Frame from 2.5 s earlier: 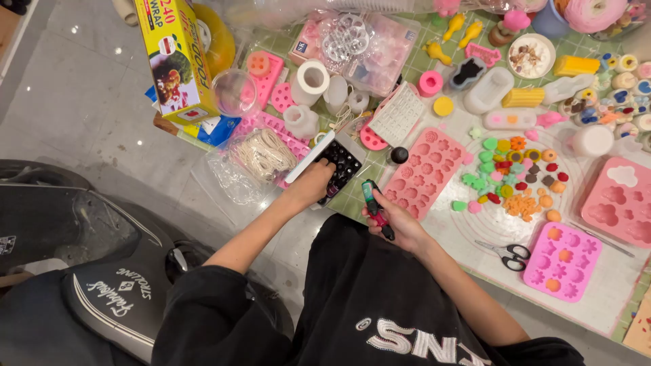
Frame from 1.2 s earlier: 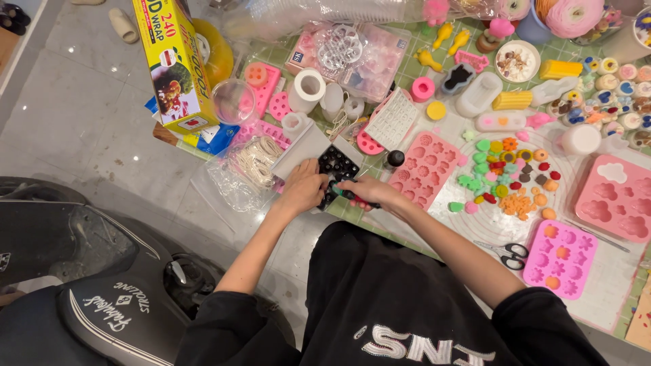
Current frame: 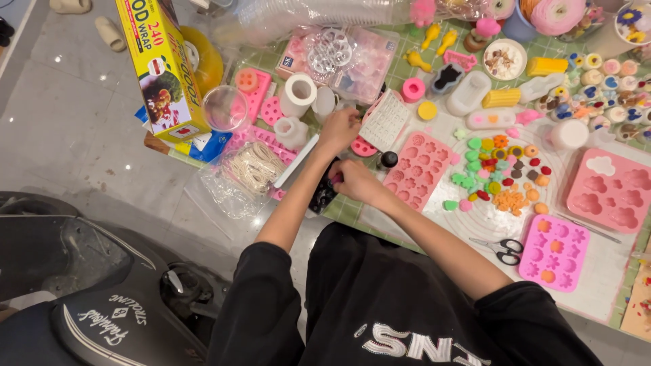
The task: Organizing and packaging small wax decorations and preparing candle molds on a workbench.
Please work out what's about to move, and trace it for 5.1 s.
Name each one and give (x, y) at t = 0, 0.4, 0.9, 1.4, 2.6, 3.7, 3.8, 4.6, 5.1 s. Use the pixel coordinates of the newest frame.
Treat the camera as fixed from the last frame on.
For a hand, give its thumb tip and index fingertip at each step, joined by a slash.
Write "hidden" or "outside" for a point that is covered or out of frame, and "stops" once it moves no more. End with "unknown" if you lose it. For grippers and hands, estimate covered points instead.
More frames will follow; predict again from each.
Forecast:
white alphabet mold with pink mold: (386, 121) (395, 119) (408, 83) (450, 139) (422, 184) stops
left hand: (357, 123)/(357, 112) (381, 122)/(376, 116) (398, 87)/(392, 82) (436, 136)/(436, 130) (387, 123)/(388, 124) (330, 202)/(324, 192) (319, 196)/(312, 187) (323, 180)/(317, 171) (326, 181)/(321, 178)
right hand: (337, 185)/(333, 177) (334, 190)/(333, 179) (328, 191)/(331, 183) (326, 194)/(328, 183) (433, 178)/(440, 172) (331, 175)/(317, 168) (331, 183)/(321, 179) (333, 188)/(334, 171) (335, 193)/(332, 179)

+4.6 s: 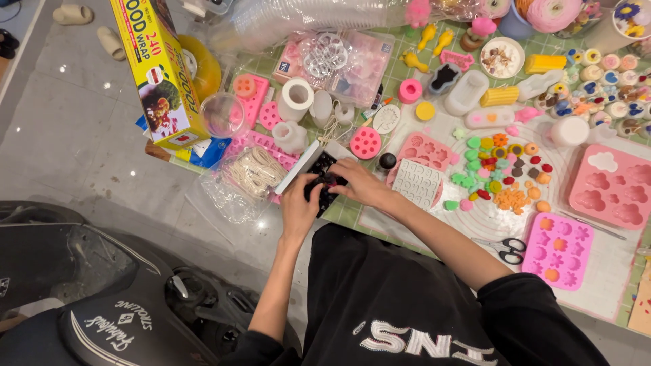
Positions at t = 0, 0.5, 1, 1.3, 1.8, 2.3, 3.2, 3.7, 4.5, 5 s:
left hand: (320, 185)/(314, 177) (324, 186)/(320, 183) (323, 194)/(329, 174) (306, 194)/(313, 173) (316, 196)/(309, 182) (315, 188)/(313, 180) (312, 192)/(305, 183) (302, 191)/(301, 186) (317, 192)/(311, 187) (314, 196)/(311, 190)
right hand: (331, 193)/(331, 176) (333, 197)/(330, 184) (337, 179)/(335, 168) (334, 181)/(335, 169) (326, 173)/(338, 170) (331, 186)/(331, 172) (324, 208)/(321, 199) (317, 209)/(319, 201) (324, 209)/(323, 203) (334, 206)/(335, 195)

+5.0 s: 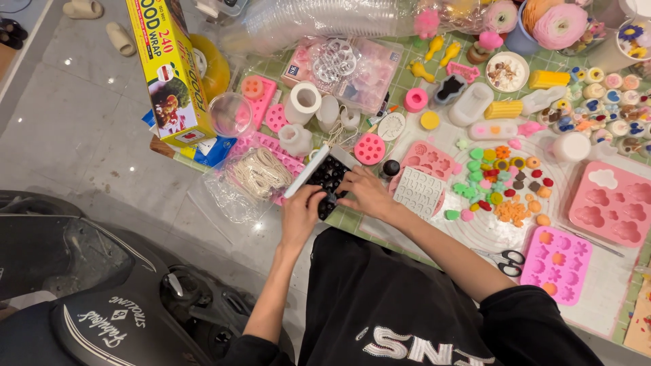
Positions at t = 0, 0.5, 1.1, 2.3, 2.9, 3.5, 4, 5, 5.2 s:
dye box with light blue lid: (324, 180) (324, 180) (324, 182) (323, 160) (326, 169) stops
clear zip bag of wicks: (250, 182) (250, 182) (250, 182) (250, 182) (250, 182) (229, 178) (225, 124) (392, 122) (398, 125)
left hand: (321, 193)/(319, 187) (334, 203)/(331, 196) (290, 190)/(270, 176) (289, 164)/(295, 179) (275, 197)/(285, 195) (229, 200)/(232, 198) (224, 168)/(231, 173) (366, 154)/(376, 158) (375, 156)/(386, 158)
right hand: (340, 204)/(341, 194) (343, 198)/(342, 191) (392, 111)/(395, 98) (335, 189)/(336, 175) (336, 183)/(338, 168) (335, 184)/(334, 170) (333, 180)/(338, 169) (348, 173)/(339, 164) (336, 182)/(335, 173)

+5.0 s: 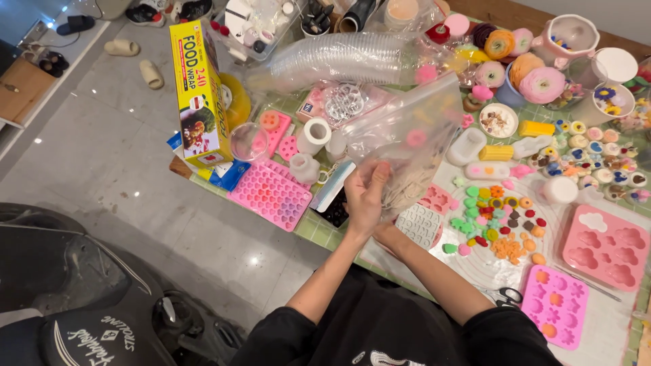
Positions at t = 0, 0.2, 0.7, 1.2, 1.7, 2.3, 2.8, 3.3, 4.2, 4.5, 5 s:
clear zip bag of wicks: (407, 142) (411, 146) (424, 168) (528, 189) (524, 206) (512, 194) (497, 194) (542, 165) (496, 140) (465, 141) (434, 131)
yellow food wrap box: (200, 94) (200, 94) (200, 94) (200, 94) (210, 94) (213, 102) stops
clear plastic cup: (249, 142) (249, 142) (249, 142) (249, 142) (249, 142) (256, 136) (393, 96) (545, 71) (497, 52) (455, 53) (432, 42)
sleeve of stacked clear cups: (341, 59) (341, 59) (341, 59) (341, 59) (341, 59) (341, 59) (341, 59) (341, 59) (361, 65) (347, 64) (341, 53)
left hand: (385, 165)/(392, 171) (391, 168)/(400, 173) (390, 176)/(397, 180) (242, 110)/(211, 104) (216, 140)/(180, 118) (234, 122)/(223, 116) (377, 76)/(383, 54) (484, 64)/(478, 61) (454, 44)/(451, 49) (454, 25)/(448, 28) (448, 11)/(443, 13)
right hand: (357, 199)/(349, 190) (344, 207)/(345, 199) (491, 173)/(469, 165) (604, 139)/(591, 143) (594, 165)/(584, 180) (584, 125)/(563, 156) (490, 97)/(473, 90) (565, 84)/(553, 82) (497, 73)/(489, 70) (455, 79)/(447, 76) (412, 74)/(414, 77)

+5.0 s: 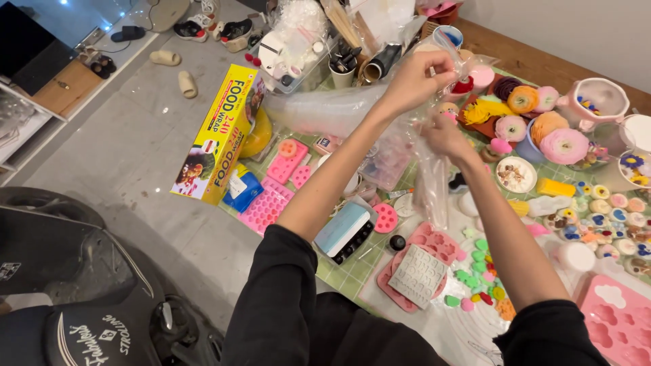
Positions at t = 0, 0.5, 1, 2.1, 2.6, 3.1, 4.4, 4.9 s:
clear zip bag of wicks: (432, 181) (430, 158) (451, 153) (527, 215) (516, 221) (505, 223) (465, 262) (493, 271)
clear plastic cup: (439, 95) (413, 83) hidden hidden hidden hidden hidden hidden
sleeve of stacked clear cups: (336, 109) (330, 100) (336, 101) hidden hidden (326, 58) (342, 72) (342, 72)
small translucent shaped mold: (312, 199) (312, 199) (312, 199) (312, 199) (312, 199) (312, 199) (313, 200) (285, 162)
left hand: (452, 75)/(447, 76) (414, 132)/(429, 97) (406, 110)/(407, 110) unknown
right hand: (416, 123)/(418, 126) (432, 92)/(434, 103) (455, 78)/(451, 92) (568, 137)/(561, 126) (555, 146)/(548, 136) (538, 147)/(531, 139) (490, 190)/(479, 184) (522, 198)/(511, 192)

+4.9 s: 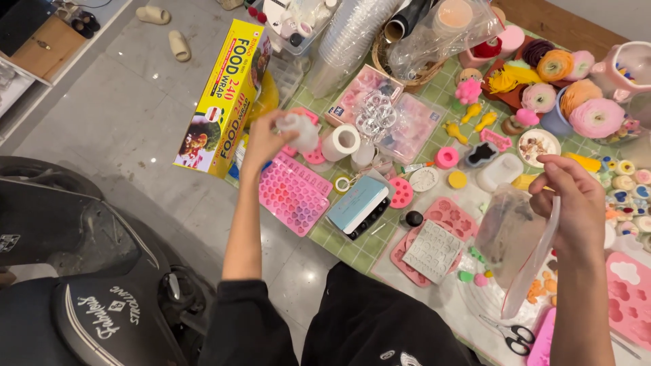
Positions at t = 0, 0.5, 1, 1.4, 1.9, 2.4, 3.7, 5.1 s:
clear zip bag of wicks: (517, 242) (518, 238) (511, 230) (521, 225) (513, 230) (515, 248) (500, 258) (509, 269)
small translucent shaped mold: (297, 131) (315, 96) (312, 91) (316, 89) (320, 86) stops
white cylindrical mold: (342, 142) (342, 142) (342, 142) (342, 142) (344, 142) (276, 85) (287, 58) (287, 58)
clear pink box with blue label: (364, 100) (364, 100) (364, 100) (364, 100) (364, 100) (364, 100) (372, 98) (347, 88)
bag of metal wick holders: (376, 115) (376, 115) (376, 115) (376, 115) (376, 115) (376, 115) (380, 102) (351, 80)
left hand: (296, 135)/(290, 118) (312, 96)/(306, 80) (315, 99)/(300, 77) (325, 101)/(304, 78) (342, 167)/(351, 128) (281, 94)/(259, 71) (380, 123)/(364, 90) (333, 107)/(313, 90)
right hand: (554, 166)/(542, 160) (562, 164)/(552, 157) (557, 160)/(545, 154) (564, 163)/(552, 156) (556, 164)/(543, 156) (564, 175)/(550, 166) (553, 186)/(540, 176) (553, 198)/(539, 188)

